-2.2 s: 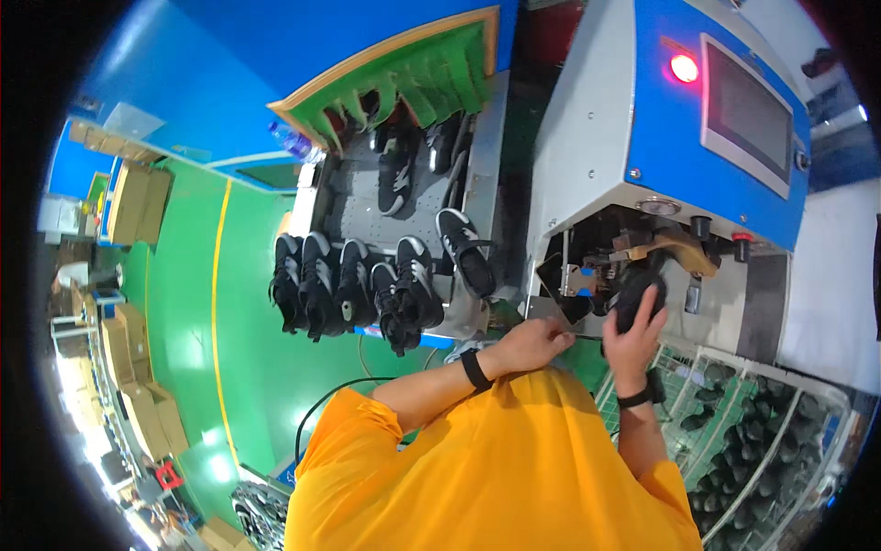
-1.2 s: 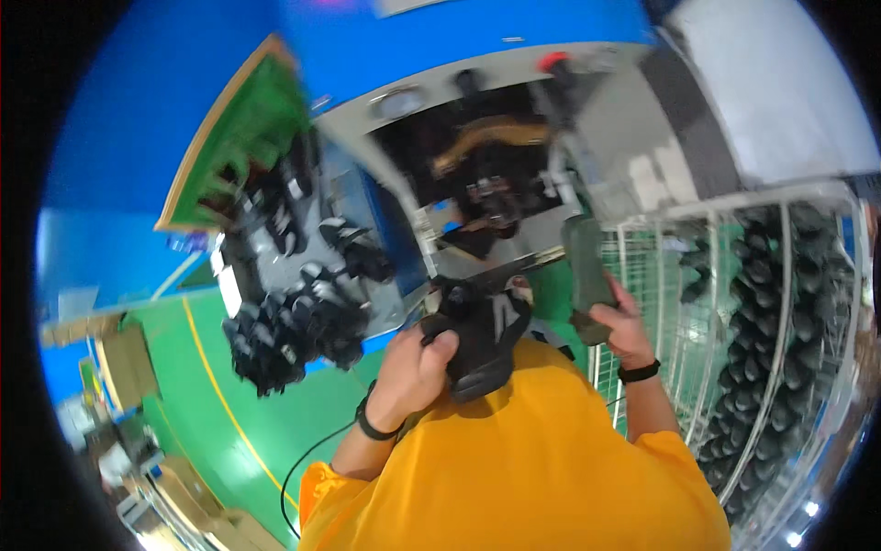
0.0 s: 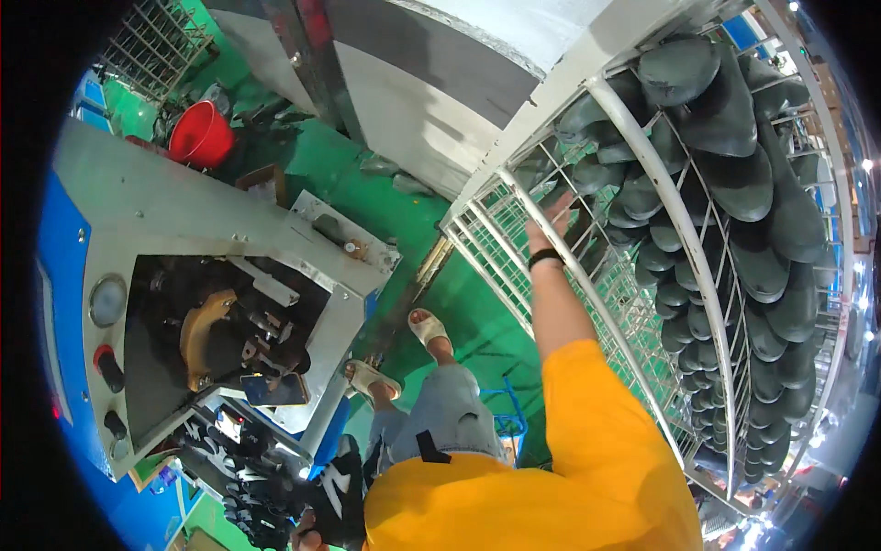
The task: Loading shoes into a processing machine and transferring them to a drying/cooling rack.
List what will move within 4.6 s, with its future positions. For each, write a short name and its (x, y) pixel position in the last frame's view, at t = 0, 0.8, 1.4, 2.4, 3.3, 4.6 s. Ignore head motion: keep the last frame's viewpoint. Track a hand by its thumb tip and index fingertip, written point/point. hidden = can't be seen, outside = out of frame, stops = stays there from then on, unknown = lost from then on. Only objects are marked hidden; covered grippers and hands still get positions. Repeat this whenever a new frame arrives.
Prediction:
black sneaker with white stripes: (337, 496) (344, 488) (337, 477) (331, 475) (337, 475) (272, 501)
black sneaker with white stripes: (240, 436) (240, 436) (240, 436) (240, 436) (240, 436) (258, 491)
dark green shoe last: (575, 220) (526, 185) (534, 241) (528, 231) (601, 247) hidden
left hand: (292, 510)/(298, 510) (310, 501)/(313, 484) (303, 505)/(305, 482) (299, 506)/(307, 479) (324, 487)/(332, 492) (301, 518)/(270, 501)
right hand: (540, 207)/(567, 194) (522, 215)/(538, 192) (512, 283)/(522, 264) (507, 265)/(513, 245) (591, 264)/(599, 254) (307, 520)/(285, 510)

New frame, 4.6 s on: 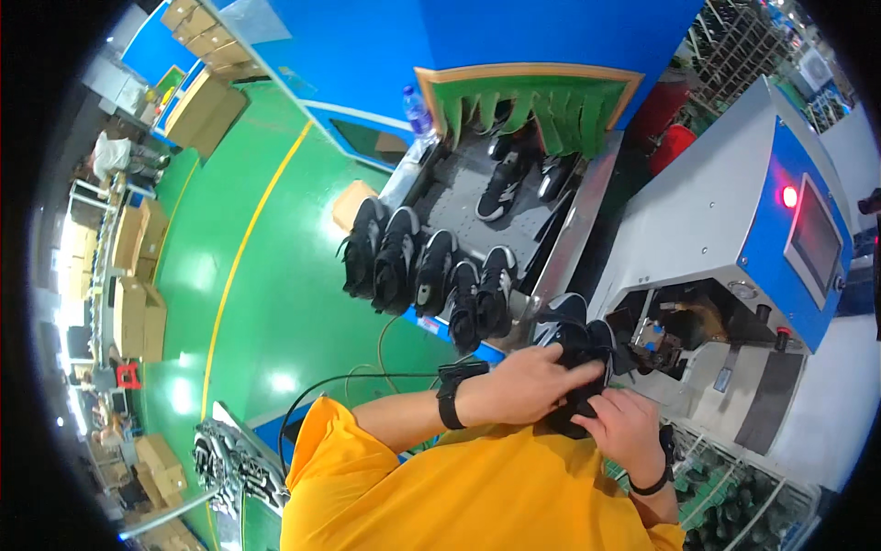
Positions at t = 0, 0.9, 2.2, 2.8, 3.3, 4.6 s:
black sneaker with white stripes: (589, 372) outside hidden hidden hidden hidden
black sneaker with white stripes: (562, 335) outside hidden hidden hidden hidden
black sneaker with white stripes: (504, 185) (504, 185) (506, 181) (660, 370) (691, 391) (612, 447)
left hand: (561, 397)/(588, 370) outside (504, 203)/(507, 199) (620, 373)/(607, 373) (622, 404)/(609, 403) (621, 411)/(614, 423)
right hand: (586, 416)/(599, 396) (592, 386)/(590, 372) (707, 281)/(745, 269) (655, 384)/(692, 334) (690, 387)/(717, 362) (642, 439)/(667, 419)

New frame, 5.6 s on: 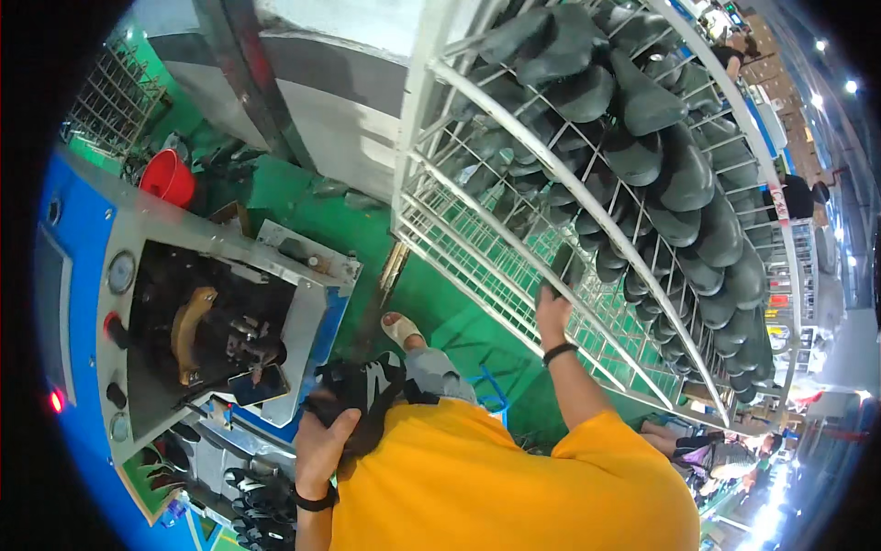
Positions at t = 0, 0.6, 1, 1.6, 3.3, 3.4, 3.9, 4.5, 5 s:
black sneaker with white stripes: (361, 399) (313, 437) (260, 465) (247, 456) stops
black sneaker with white stripes: (169, 463) (169, 463) (169, 463) (169, 463) (328, 302) (311, 295) (287, 276) (331, 326) (380, 405)
dark green shoe last: (563, 267) (543, 235) hidden hidden hidden hidden hidden hidden hidden
dark green shoe last: hidden hidden hidden hidden hidden hidden hidden (239, 337) (246, 375)
left hand: (351, 414)/(335, 402) (320, 484)/(307, 468) (291, 471)/(289, 475) (221, 469)/(237, 467) (281, 420)/(297, 426) (275, 399)/(286, 401) (267, 476)/(261, 483) (282, 480)/(294, 489) (309, 431)/(323, 419)
right hand: (545, 285)/(565, 277) (545, 249)/(552, 249) (336, 326)/(328, 318) (131, 419)/(106, 399) (264, 358)/(234, 300) (258, 346)/(214, 310) (244, 330)/(208, 295) (313, 379)/(282, 352) (264, 386)/(284, 343)

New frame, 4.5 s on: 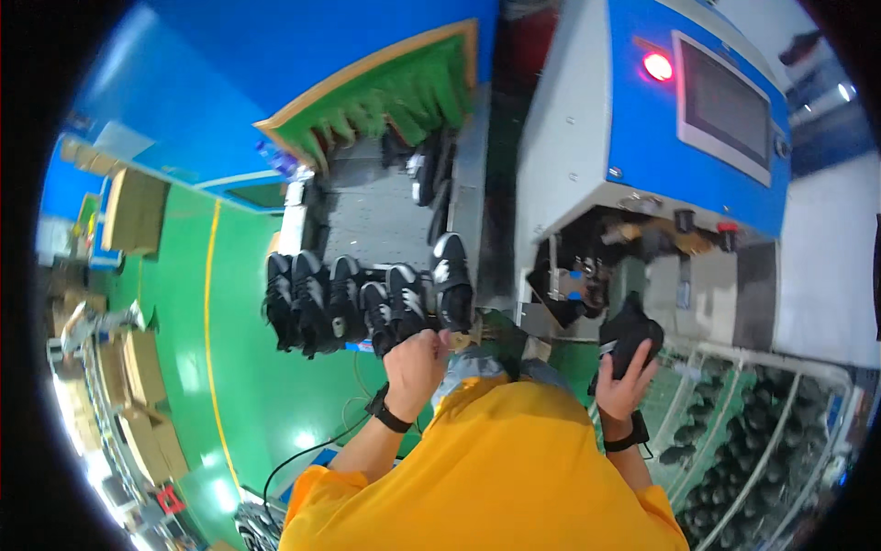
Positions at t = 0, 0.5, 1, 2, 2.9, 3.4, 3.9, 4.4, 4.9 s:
black sneaker with white stripes: (452, 281) (452, 281) (452, 281) hidden (472, 293) (354, 469) outside hidden hidden
black sneaker with white stripes: (628, 344) (513, 384) (476, 351) (438, 355) (506, 285) (389, 418) outside hidden hidden
dark green shoe last: (628, 280) (596, 293) (586, 283) (666, 470) hidden hidden hidden hidden hidden
left hand: (456, 336)/(438, 347) (548, 361)/(555, 367) (547, 363)/(536, 360) (537, 403)/(527, 394) (494, 325)/(478, 319) (379, 492)/(368, 488) outside (321, 432)/(310, 427) (346, 416)/(336, 411)
right hand: (611, 357)/(650, 337) (622, 329)/(617, 315) (604, 313)/(607, 287) (647, 470)/(651, 475) (632, 373)/(631, 366) (590, 319)/(588, 312) (565, 325)/(563, 312) (544, 252)/(543, 223) (616, 163)/(636, 118)

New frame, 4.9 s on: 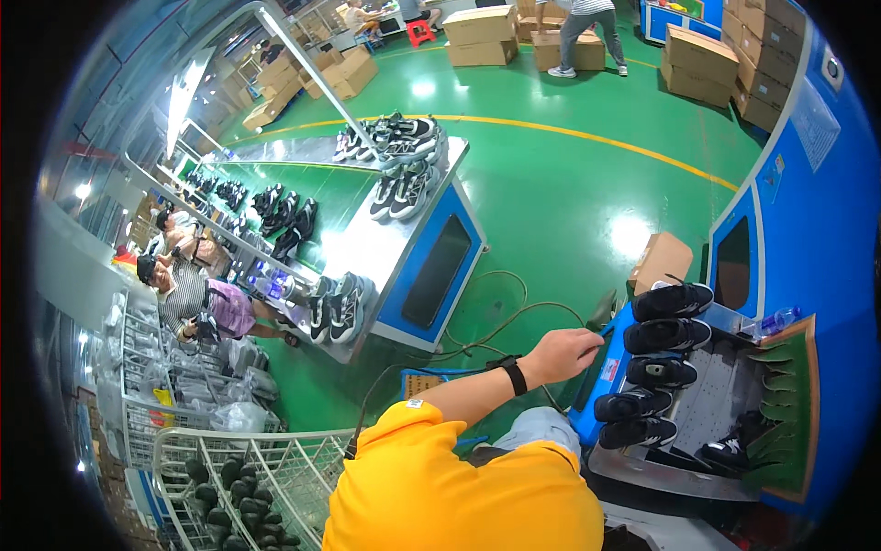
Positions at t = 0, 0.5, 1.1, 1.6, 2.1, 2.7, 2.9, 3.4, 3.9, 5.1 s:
black sneaker with white stripes: hidden hidden (741, 413) (747, 394) (689, 488) outside outside outside outside outside
left hand: (595, 351)/(601, 342) (640, 396)/(644, 389) (738, 436)/(730, 399) (743, 412)/(744, 383) (678, 491)/(706, 469) outside outside outside (587, 543)/(588, 540) (569, 533)/(567, 529)

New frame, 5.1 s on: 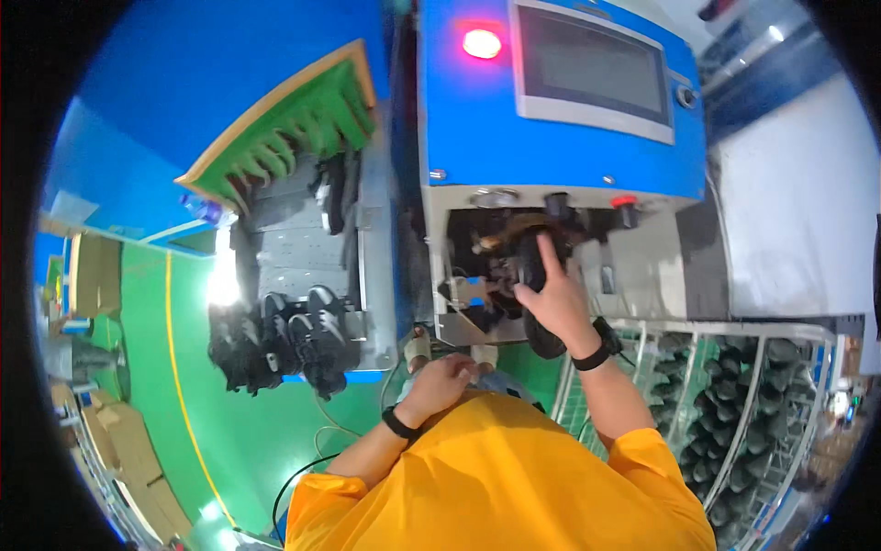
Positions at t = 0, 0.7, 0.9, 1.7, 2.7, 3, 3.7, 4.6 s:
black sneaker with white stripes: (542, 292) (542, 281) (547, 278) (539, 304) (508, 414) (452, 366) (511, 385) (359, 317)
dark green shoe last: hidden hidden hidden hidden (540, 315) (513, 290) (622, 455) hidden
left hand: (473, 366)/(475, 360) (475, 348)/(476, 343) (493, 324)/(491, 318) (565, 247)/(555, 244) (513, 370)/(525, 384) (439, 350)/(447, 355) (512, 378)/(497, 369) (367, 365)/(357, 355)
right hand: (529, 283)/(550, 233) (520, 279)/(553, 239) (527, 289)/(548, 241) (516, 293)/(553, 270) (536, 384)/(558, 356) (520, 318)/(530, 298) (598, 471)/(607, 470) (605, 385)/(605, 380)

